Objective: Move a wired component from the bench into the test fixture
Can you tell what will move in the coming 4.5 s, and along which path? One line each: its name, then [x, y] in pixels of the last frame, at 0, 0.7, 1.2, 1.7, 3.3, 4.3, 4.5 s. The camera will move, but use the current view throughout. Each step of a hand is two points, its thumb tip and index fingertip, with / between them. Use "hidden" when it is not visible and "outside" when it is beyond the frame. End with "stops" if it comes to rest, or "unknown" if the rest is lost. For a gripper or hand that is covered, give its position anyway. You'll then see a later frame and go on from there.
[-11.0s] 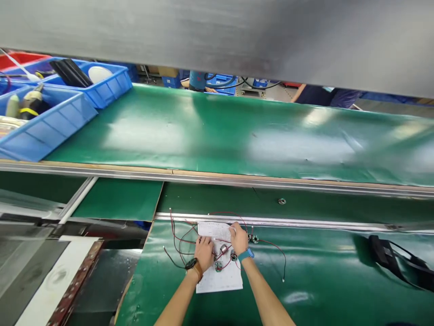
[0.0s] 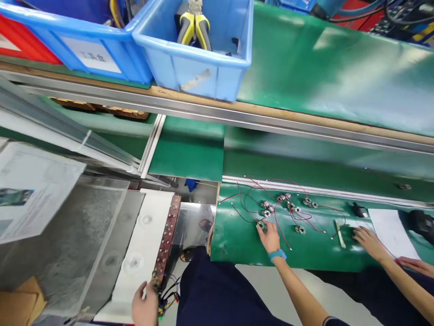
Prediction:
small round motor with red and black wires: [262, 225] [211, 292] [121, 304] [118, 299] [127, 288] stops
left hand: [151, 281]/[149, 282] [191, 272]/[185, 267] outside outside [135, 287]/[139, 281] [143, 285]/[144, 283] [142, 287]/[143, 286]
right hand: [259, 224]/[262, 222] [212, 290]/[205, 285] [130, 287]/[130, 281] [130, 279]/[137, 261] [143, 277]/[147, 268] [141, 269]/[141, 268] [141, 269]/[141, 269]

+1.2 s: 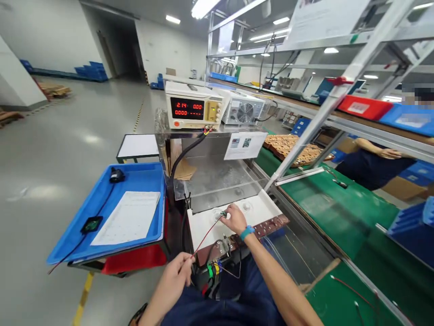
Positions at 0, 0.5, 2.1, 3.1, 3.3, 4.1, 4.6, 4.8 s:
left hand: [193, 257]/[193, 268] [220, 231]/[224, 244] [238, 218]/[230, 221] [234, 225]/[230, 227] [234, 226]/[230, 227] [238, 224]/[230, 231] [235, 220]/[227, 227] [236, 225]/[235, 229]
right hand: [221, 217]/[224, 215] [213, 218]/[222, 215] [227, 225]/[230, 225] [234, 218]/[230, 219] stops

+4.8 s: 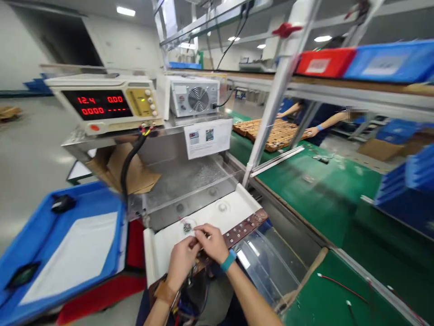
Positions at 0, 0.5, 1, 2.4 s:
right hand: [196, 233]/[191, 232] [194, 234]/[194, 243] [197, 228]/[195, 238] [196, 228]/[197, 241]

